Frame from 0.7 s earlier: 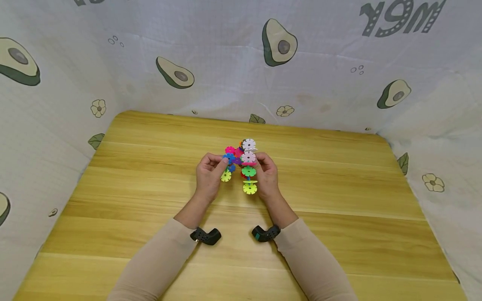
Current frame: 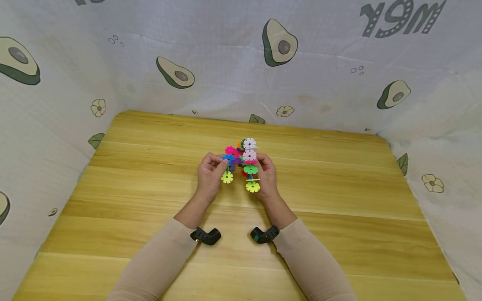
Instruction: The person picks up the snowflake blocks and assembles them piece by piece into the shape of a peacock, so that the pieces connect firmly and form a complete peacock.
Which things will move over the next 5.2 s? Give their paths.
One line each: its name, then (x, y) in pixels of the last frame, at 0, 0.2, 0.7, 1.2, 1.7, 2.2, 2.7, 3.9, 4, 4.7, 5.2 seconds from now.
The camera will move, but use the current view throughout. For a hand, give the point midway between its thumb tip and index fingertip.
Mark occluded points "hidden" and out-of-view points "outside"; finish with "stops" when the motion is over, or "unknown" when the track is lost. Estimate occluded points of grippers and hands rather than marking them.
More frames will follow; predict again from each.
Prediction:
large multicolored snowflake block assembly: (249, 164) (249, 164) (246, 164) (246, 164) (260, 155) (277, 151) (283, 150) (291, 154) stops
small blue, purple and yellow snowflake block cluster: (229, 166) (229, 167) (229, 168) (229, 169) (249, 160) (272, 151) (277, 146) hidden hidden hidden hidden
left hand: (233, 162) (233, 163) (233, 161) (233, 156) (232, 155) (242, 160) (242, 161) (238, 160) (237, 161) (243, 168) (244, 166)
right hand: (262, 156) (261, 158) (259, 159) (259, 159) (269, 156) (286, 146) (294, 153) (338, 149) (336, 144) (254, 167) (254, 164)

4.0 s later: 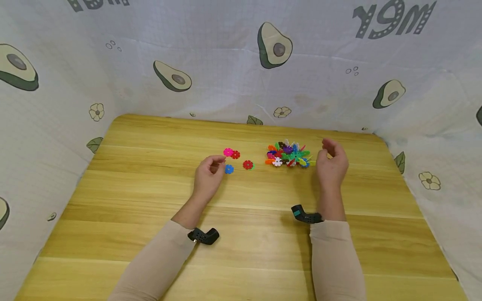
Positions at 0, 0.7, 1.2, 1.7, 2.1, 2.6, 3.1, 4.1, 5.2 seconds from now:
blue snowflake block: (229, 169) (230, 172) (234, 168) (229, 166) (232, 168) (229, 164) (229, 162) (228, 163) (223, 157)
red snowflake block: (248, 165) (246, 168) (242, 167) (239, 166) (239, 168) (234, 158) (234, 158) hidden (221, 151)
green snowflake block: (253, 167) hidden hidden hidden hidden (249, 167) (248, 164) (238, 166) (232, 157)
right hand: (332, 144) (252, 168) (251, 166) (247, 168) (247, 170) (255, 166) (257, 163) (247, 168) (244, 161)

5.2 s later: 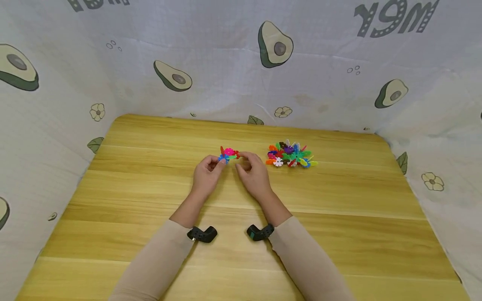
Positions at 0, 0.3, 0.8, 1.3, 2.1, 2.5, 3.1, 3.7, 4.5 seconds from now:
blue snowflake block: (224, 157) (214, 156) (214, 157) (218, 156) (219, 157) (220, 158) (213, 157) (215, 159) (218, 161)
red snowflake block: (221, 150) (211, 149) (205, 155) (208, 156) (210, 158) (211, 158) (209, 161) (208, 165) (211, 167)
green snowflake block: (232, 157) (222, 154) (217, 151) (217, 150) (218, 152) (217, 152) (207, 156) (210, 161) (214, 162)
pink snowflake block: (229, 151) (229, 152) (233, 163) (226, 162) (227, 162) (227, 162) (222, 158) stops
red snowflake block: (236, 155) hidden hidden hidden hidden hidden (242, 163) (235, 160) (231, 162)
left hand: (233, 162) (221, 156) (220, 154) (224, 157) (227, 160) (226, 160) (222, 157) (225, 159) (228, 159)

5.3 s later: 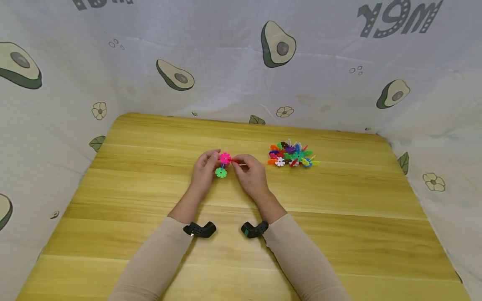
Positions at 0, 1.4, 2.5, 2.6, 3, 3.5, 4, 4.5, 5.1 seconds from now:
large multicolored snowflake block assembly: (291, 155) (298, 154) (287, 143) (282, 143) (255, 150) (246, 156) (241, 160) (238, 161) (248, 153)
left hand: (229, 153) (231, 159) (228, 157) (227, 157) (231, 155) (232, 156) (233, 157) (232, 156) (242, 159)
right hand: (240, 161) (314, 148) (301, 140) (296, 139) (272, 146) (261, 153) (254, 156) (250, 159) (258, 156)

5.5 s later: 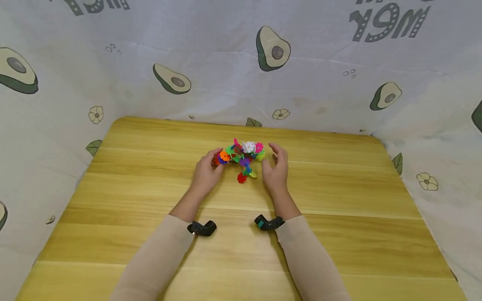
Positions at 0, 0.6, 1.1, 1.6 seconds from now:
left hand: (232, 157) (237, 148) (242, 158) unknown

